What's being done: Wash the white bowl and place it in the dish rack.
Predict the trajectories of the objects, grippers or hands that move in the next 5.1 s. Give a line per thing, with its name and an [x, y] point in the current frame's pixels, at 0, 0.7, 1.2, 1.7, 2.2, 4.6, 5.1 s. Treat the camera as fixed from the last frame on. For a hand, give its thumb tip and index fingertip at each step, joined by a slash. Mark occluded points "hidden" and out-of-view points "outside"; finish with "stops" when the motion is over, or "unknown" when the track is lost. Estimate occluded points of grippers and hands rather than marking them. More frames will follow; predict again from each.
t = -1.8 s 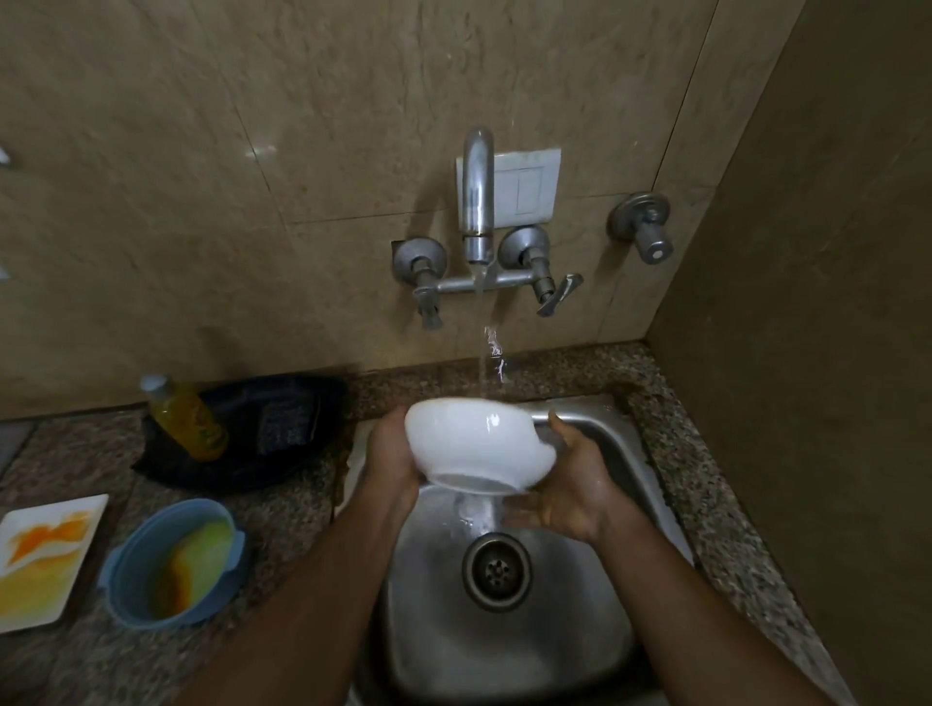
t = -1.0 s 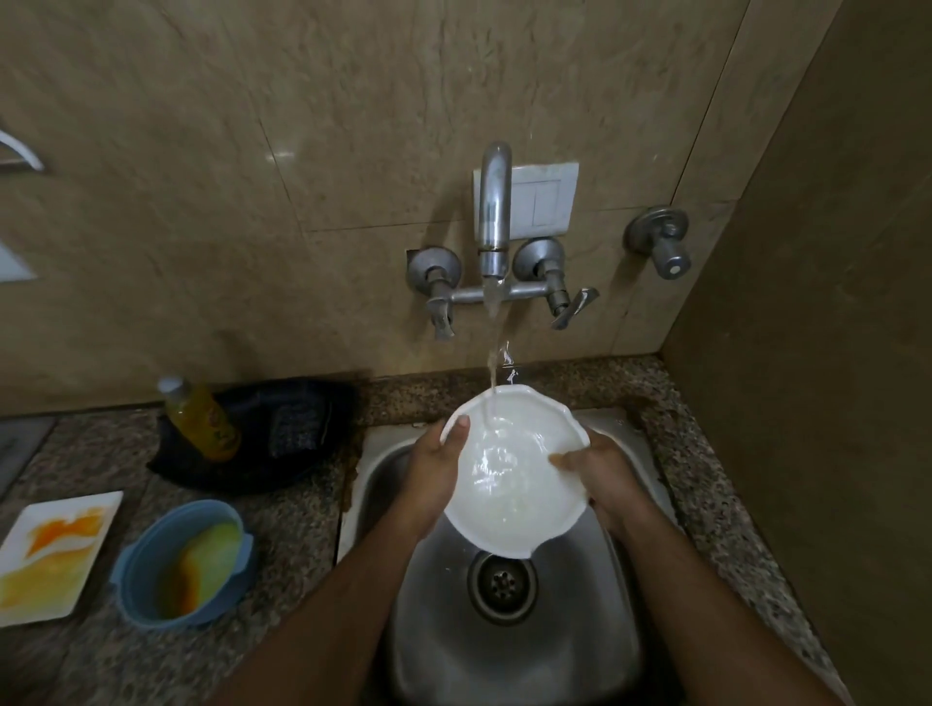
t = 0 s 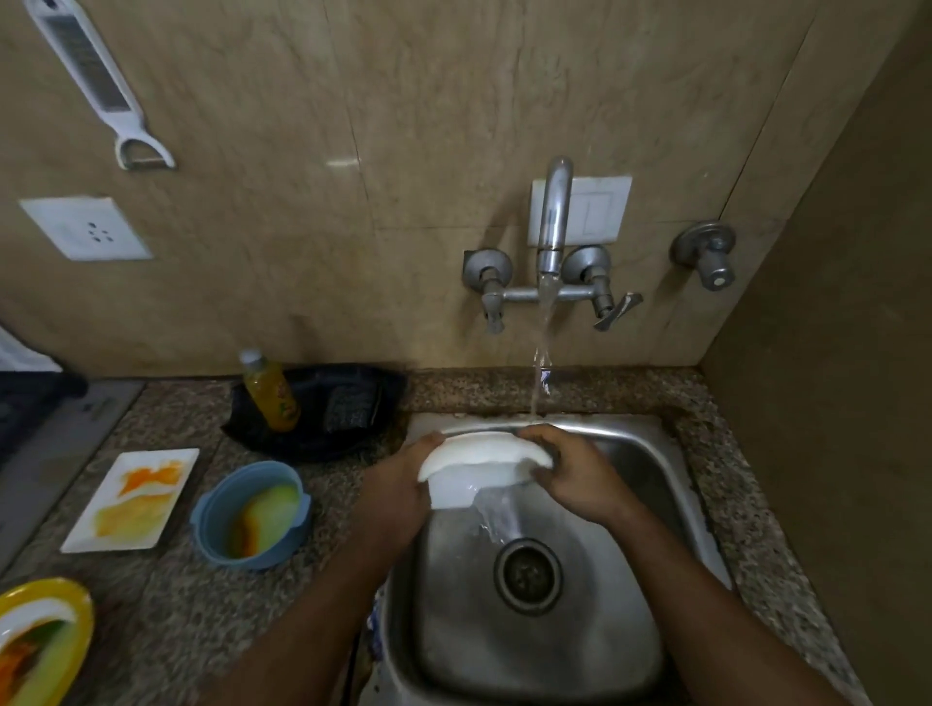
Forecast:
white scalloped bowl: [482, 463] [469, 472] [487, 463] [497, 469] [492, 469] outside outside
left hand: [431, 472]/[435, 438] [408, 479]/[425, 437] [419, 464]/[445, 422] [433, 480]/[447, 439] [433, 473]/[442, 434] outside unknown
right hand: [532, 477]/[511, 444] [604, 309]/[609, 304] [517, 474]/[514, 448] [552, 480]/[535, 451] [547, 486]/[534, 453] outside unknown

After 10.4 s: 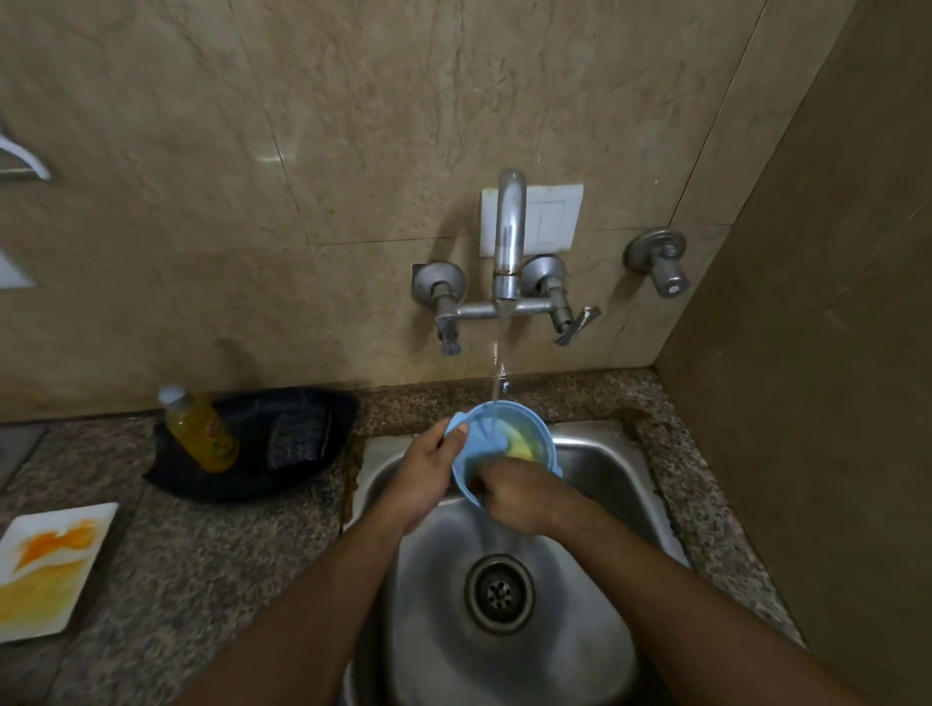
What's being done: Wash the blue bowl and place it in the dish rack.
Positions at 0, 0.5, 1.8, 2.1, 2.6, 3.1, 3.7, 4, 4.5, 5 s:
blue plastic bowl: [504, 450] [503, 443] [493, 452] [511, 438] [497, 432] [516, 443] [490, 441] [469, 440] [470, 461] [492, 434]
left hand: [466, 427]/[478, 421] [474, 431]/[485, 416] [460, 420]/[474, 421] [478, 409]/[489, 404] [462, 399]/[473, 395] [492, 408]/[502, 419] [476, 400]/[475, 393] [477, 455]/[463, 407] [458, 418]/[455, 414] [465, 397]/[479, 398]
right hand: [486, 493]/[481, 488] [481, 488]/[472, 453] [443, 508]/[437, 457] [490, 503]/[492, 423] [523, 497]/[509, 496] [491, 510]/[472, 470] [487, 532]/[464, 477] [551, 520]/[532, 510] [509, 515]/[497, 492] [520, 491]/[503, 473]

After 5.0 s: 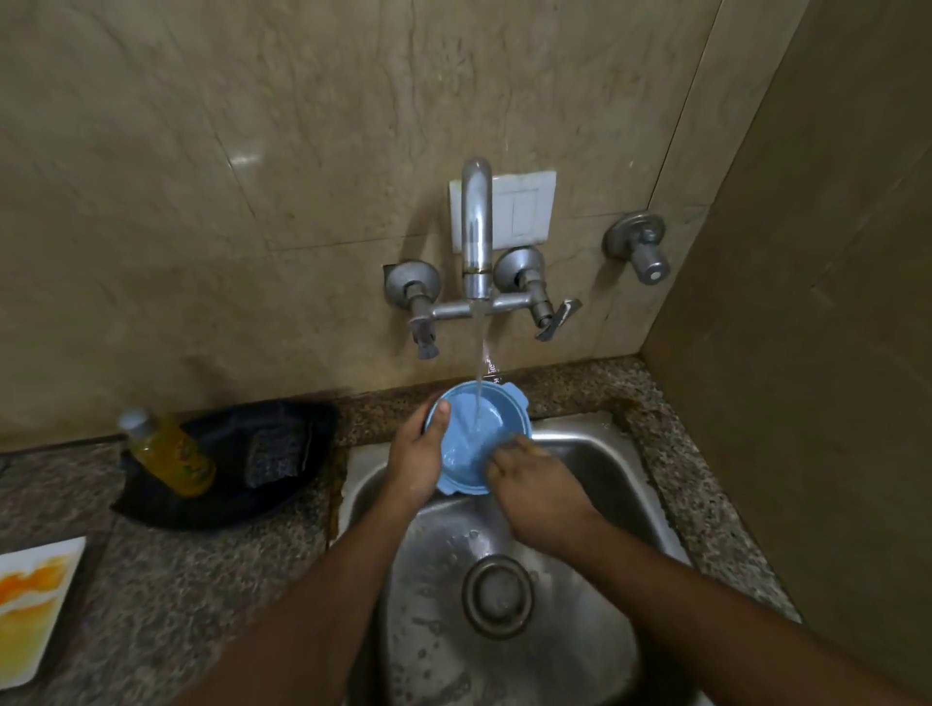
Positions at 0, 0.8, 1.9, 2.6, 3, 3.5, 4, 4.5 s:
blue plastic bowl: [478, 437] [489, 421] [483, 428] [481, 436] [488, 437] [496, 458] [510, 477] [493, 460]
left hand: [447, 400]/[461, 400] [460, 381]/[469, 392] [467, 381]/[474, 388] [450, 399]/[458, 397] [459, 420]/[453, 413] [469, 413]/[485, 418] [472, 426]/[490, 441] [461, 418]/[475, 433]
right hand: [510, 494]/[492, 476] [493, 494]/[476, 466] [518, 460]/[514, 458] [485, 514]/[454, 475] [492, 485]/[466, 466] [500, 515]/[499, 518] [489, 460]/[488, 459] [459, 500]/[448, 459]

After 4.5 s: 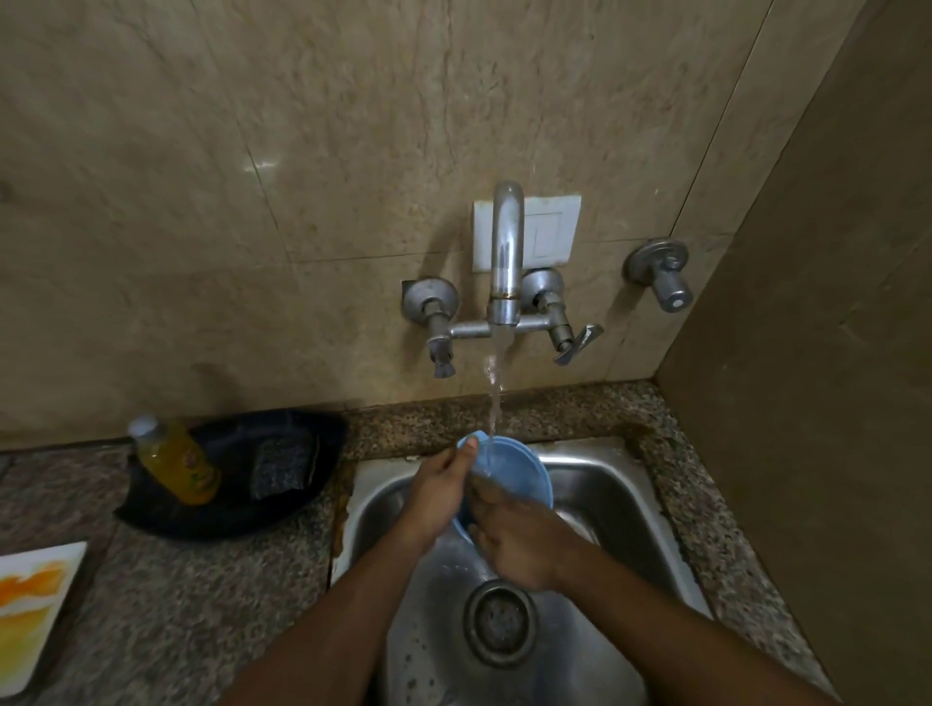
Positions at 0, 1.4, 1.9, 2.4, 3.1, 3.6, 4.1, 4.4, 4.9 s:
blue plastic bowl: [504, 483] [458, 482] [499, 472] [504, 450] [505, 496] [495, 515] [497, 520] [491, 480] [466, 477]
left hand: [474, 439]/[487, 454] [470, 499]/[465, 454] [466, 427]/[484, 437] [468, 414]/[488, 420] [452, 469]/[470, 481] [448, 477]/[452, 482] [445, 469]/[466, 486] [465, 430]/[477, 449] [446, 424]/[451, 446]
right hand: [469, 525]/[458, 481] [536, 546]/[532, 540] [503, 492]/[493, 468] [481, 532]/[476, 486] [530, 552]/[511, 546] [505, 551]/[500, 530] [543, 498]/[513, 492] [530, 444]/[510, 449] [484, 443]/[473, 431]

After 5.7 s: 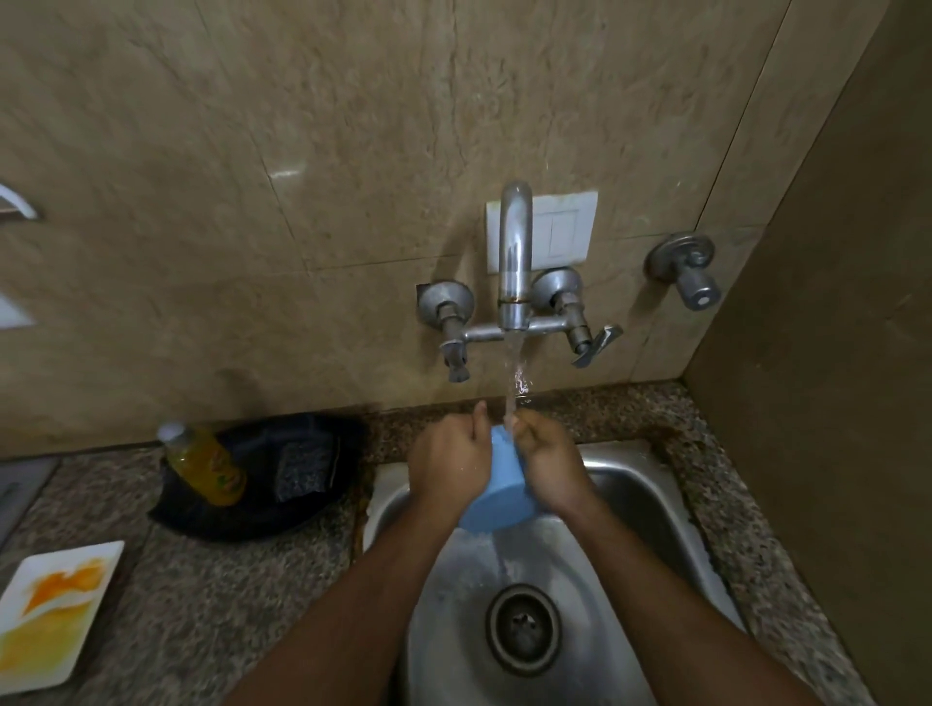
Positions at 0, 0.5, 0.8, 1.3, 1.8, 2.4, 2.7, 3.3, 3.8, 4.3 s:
blue plastic bowl: [501, 480] [479, 460] [480, 474] [501, 472] [509, 472] [486, 447] [478, 465] [493, 475] [470, 509] [489, 486]
left hand: [482, 398]/[480, 433] [442, 417]/[452, 455] [436, 422]/[447, 458] [446, 433]/[457, 449] [478, 397]/[481, 442] [445, 420]/[460, 456] [440, 420]/[454, 452] [436, 444]/[471, 456] [453, 402]/[462, 441] [443, 427]/[463, 466]
right hand: [507, 422]/[497, 441] [485, 479]/[477, 436] [505, 470]/[499, 431] [539, 431]/[510, 444] [514, 421]/[508, 427] [481, 483]/[472, 438] [497, 477]/[490, 438] [539, 435]/[507, 453] [478, 457]/[468, 412] [512, 451]/[502, 426]

